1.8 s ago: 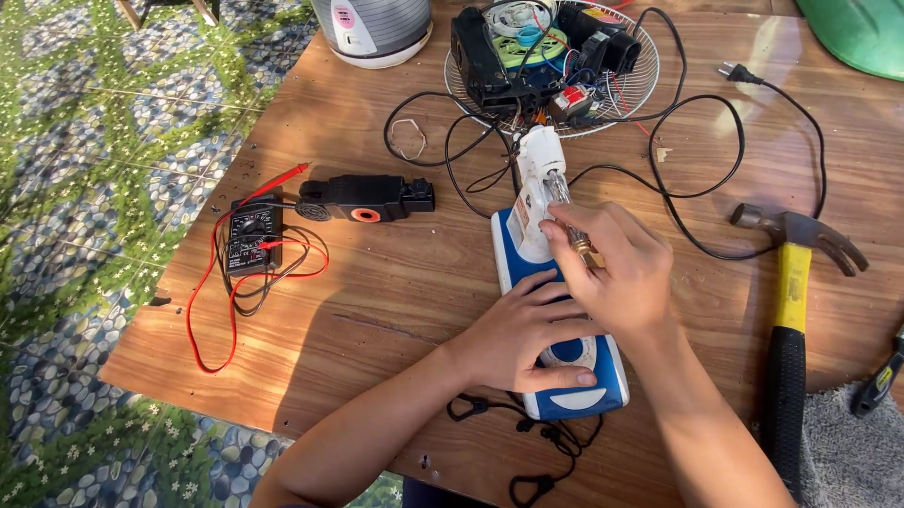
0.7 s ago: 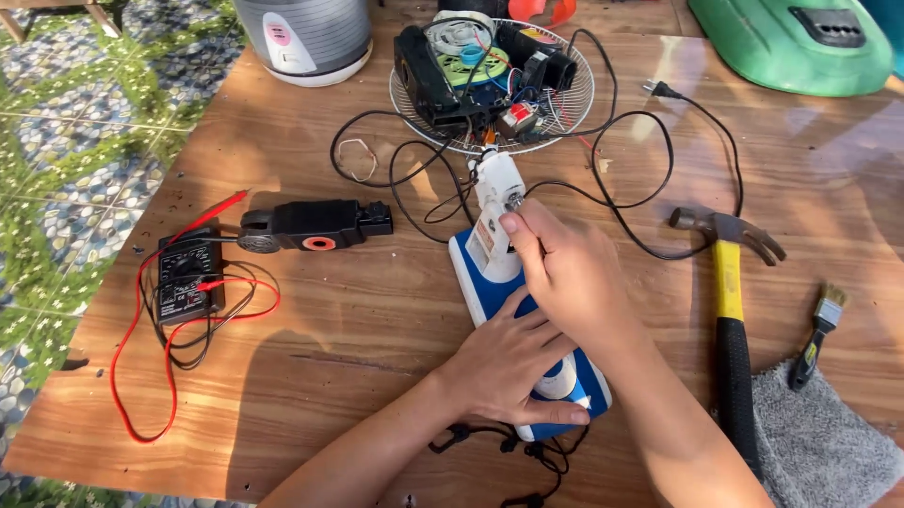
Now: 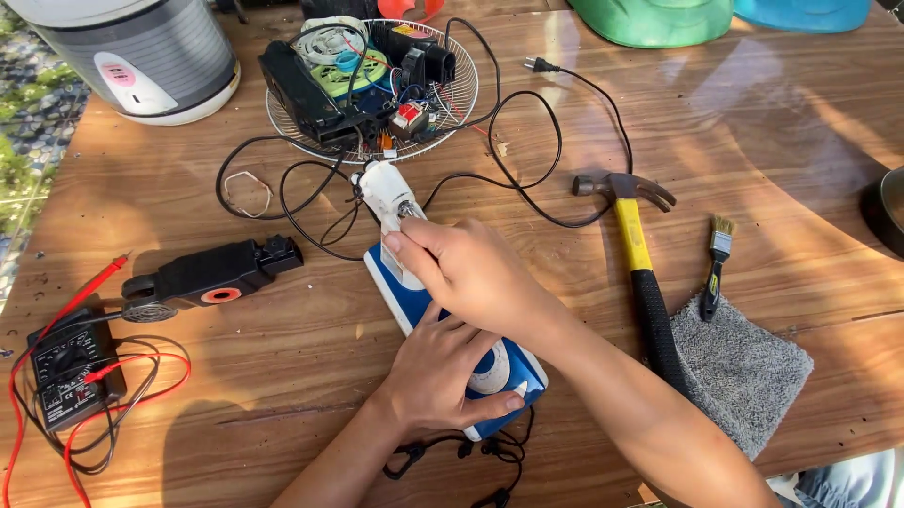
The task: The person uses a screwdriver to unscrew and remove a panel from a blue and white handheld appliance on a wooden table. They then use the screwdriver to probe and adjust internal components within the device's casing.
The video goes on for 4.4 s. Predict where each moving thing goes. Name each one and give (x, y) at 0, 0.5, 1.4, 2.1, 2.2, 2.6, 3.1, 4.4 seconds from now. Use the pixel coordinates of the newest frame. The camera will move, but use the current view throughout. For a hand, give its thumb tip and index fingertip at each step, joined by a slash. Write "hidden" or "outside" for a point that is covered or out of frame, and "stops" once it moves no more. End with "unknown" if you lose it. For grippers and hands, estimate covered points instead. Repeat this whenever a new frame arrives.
clear-handled tester screwdriver: (408, 214) (421, 238) (439, 259) (511, 257) (515, 277) (528, 288) (489, 289) (493, 286)
left hand: (521, 398)/(515, 326) (521, 401)/(516, 328) (517, 400)/(514, 332) (514, 412)/(514, 330) (512, 418)/(514, 332) (459, 374)/(411, 350) (456, 321)/(405, 333) (459, 331)/(404, 335)
right hand: (391, 241)/(424, 270) (416, 276)/(452, 301) (426, 300)/(458, 323) (511, 310)/(506, 282) (505, 309)/(504, 285) (528, 284)/(515, 276) (479, 290)/(473, 282) (480, 293)/(476, 281)

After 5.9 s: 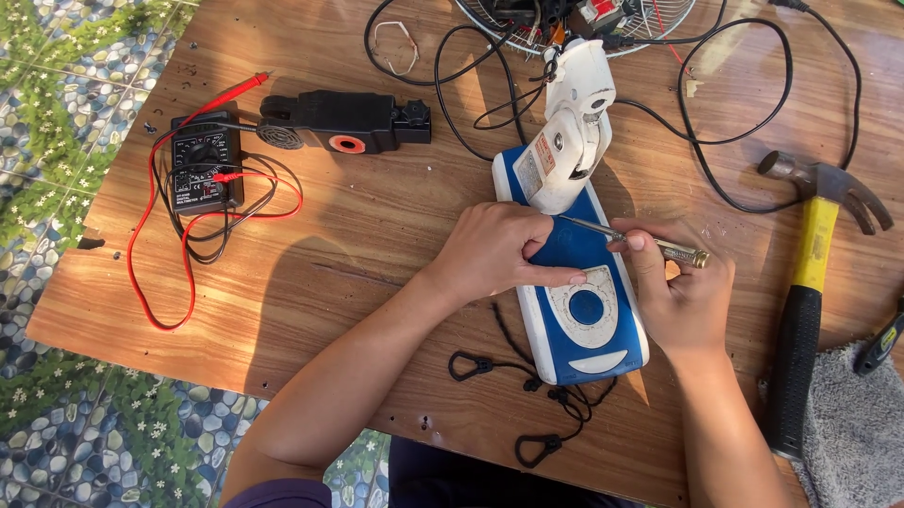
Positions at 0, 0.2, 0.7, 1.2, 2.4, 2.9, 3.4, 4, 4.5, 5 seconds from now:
clear-handled tester screwdriver: (636, 240) (632, 242) (629, 240) (584, 242) (522, 260) hidden hidden hidden hidden (617, 204)
left hand: (583, 283)/(520, 261) (580, 282)/(519, 260) (567, 275)/(500, 253) (565, 271)/(497, 258) (544, 261)/(501, 238) (532, 208)/(481, 183) (592, 377)/(559, 302) (533, 456)/(518, 444) outside (561, 394)/(534, 322)
right hand: (634, 228)/(618, 222) (626, 229)/(612, 224) (616, 228)/(603, 222) (575, 241)/(570, 232) (511, 258)/(507, 240) unknown

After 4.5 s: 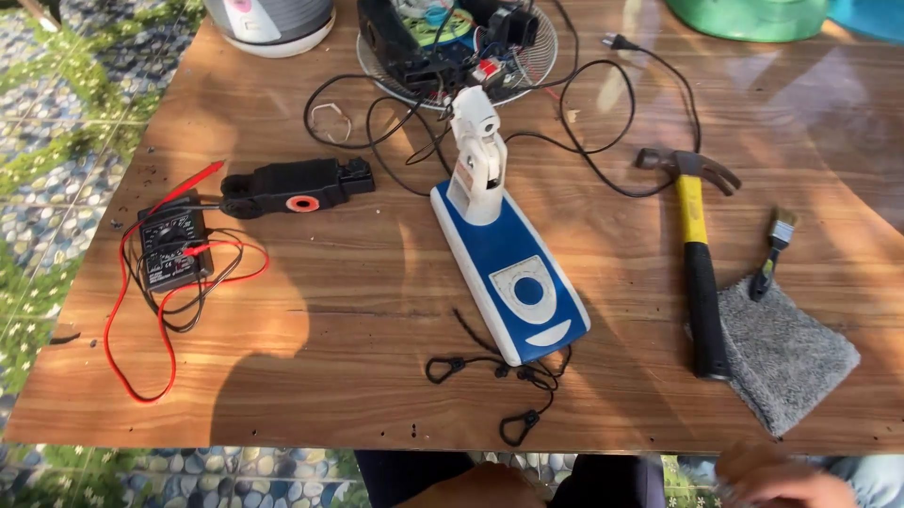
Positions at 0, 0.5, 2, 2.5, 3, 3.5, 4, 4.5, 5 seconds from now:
clear-handled tester screwdriver: hidden (533, 206) (488, 220) (476, 246) (520, 246) (528, 234) (534, 222) (562, 212) (577, 200)
left hand: outside (522, 353)/(490, 305) (498, 299)/(484, 287) (490, 295)/(482, 294) (496, 302)/(490, 289) stops
right hand: (727, 498)/outside (540, 191)/(534, 201) (479, 210)/(485, 219) (453, 232)/(460, 232) (525, 238)/(522, 233) unknown

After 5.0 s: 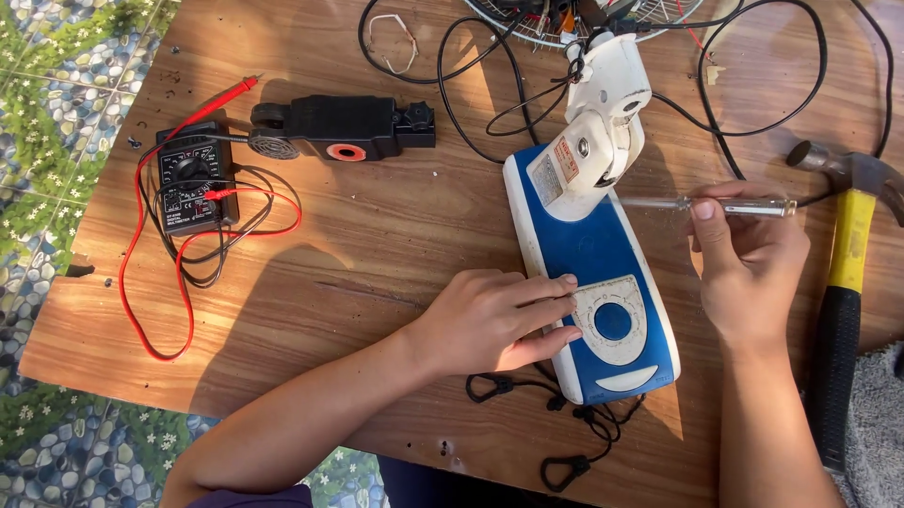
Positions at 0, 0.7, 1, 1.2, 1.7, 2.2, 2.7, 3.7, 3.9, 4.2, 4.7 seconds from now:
clear-handled tester screwdriver: (709, 206) (743, 212) (671, 214) (688, 223) (655, 186) (688, 220) (664, 190) (583, 239) (546, 206) (543, 174) (535, 183)
right hand: (698, 205)/(700, 206) (742, 210)/(748, 210) (665, 219)/(663, 200) (691, 220)/(679, 212) (642, 184)/(632, 162) (684, 220)/(669, 200) (655, 191)/(642, 172) (566, 239)/(578, 215) (525, 206)/(546, 192) (510, 178)/(555, 161) (524, 194)/(588, 213)

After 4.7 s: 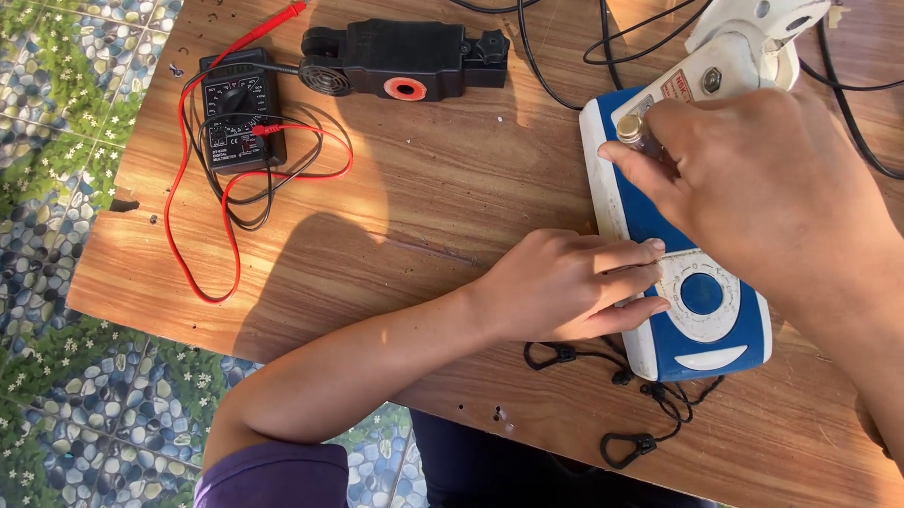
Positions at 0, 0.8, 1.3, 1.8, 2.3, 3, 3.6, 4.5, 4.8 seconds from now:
clear-handled tester screwdriver: (633, 133) (558, 82) (598, 100) (610, 112) (613, 106) (602, 117) (696, 168) (838, 136) (858, 131)
right hand: (617, 145)/(696, 171) (548, 90)/(613, 109) (592, 92)/(642, 99) (607, 102)/(655, 120) (598, 91)/(647, 119) (595, 103)/(624, 118) (654, 182)/(711, 191) (812, 169)/(817, 140) (811, 151)/(818, 136)

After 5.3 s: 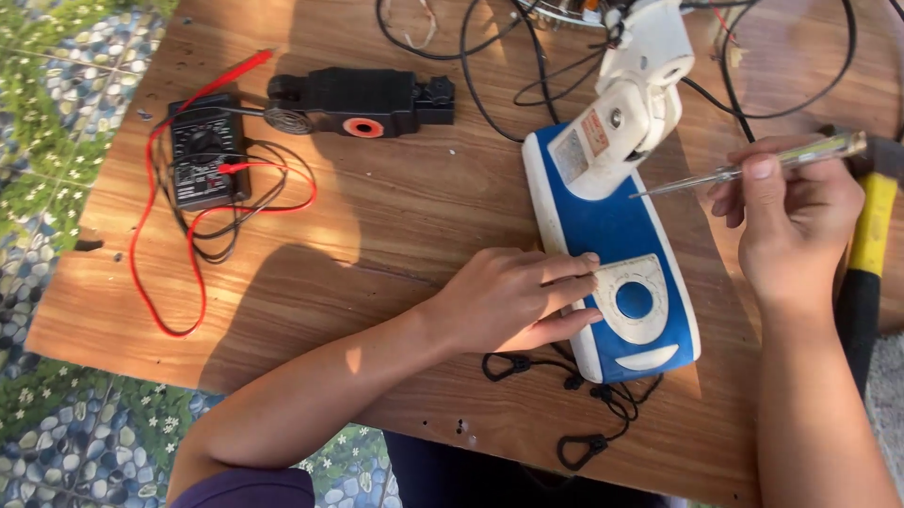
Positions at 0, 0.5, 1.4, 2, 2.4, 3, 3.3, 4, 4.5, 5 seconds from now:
clear-handled tester screwdriver: (749, 169) (774, 235) (701, 215) (686, 196) (672, 192) (678, 181) (693, 181) (687, 181) (751, 259) hidden
blue and white fan stand body: (606, 213) (606, 213) (598, 217) (600, 218) (599, 218) (599, 216) (600, 213) (598, 213) (611, 248) (611, 248)
left hand: (596, 312)/(588, 287) (590, 286)/(570, 219) (583, 289)/(607, 251) (594, 300)/(561, 196) (593, 320)/(544, 191) (593, 318)/(546, 190) (593, 315)/(546, 187) (591, 315)/(546, 188) (595, 328)/(569, 200) outside
right hand: (758, 152)/(735, 163) (770, 208)/(756, 217) (671, 202)/(675, 195) (622, 210)/(665, 176) (590, 241)/(657, 170) (598, 225)/(664, 163) (611, 229)/(675, 165) (611, 213)/(682, 154) (648, 292)/(729, 234) unknown

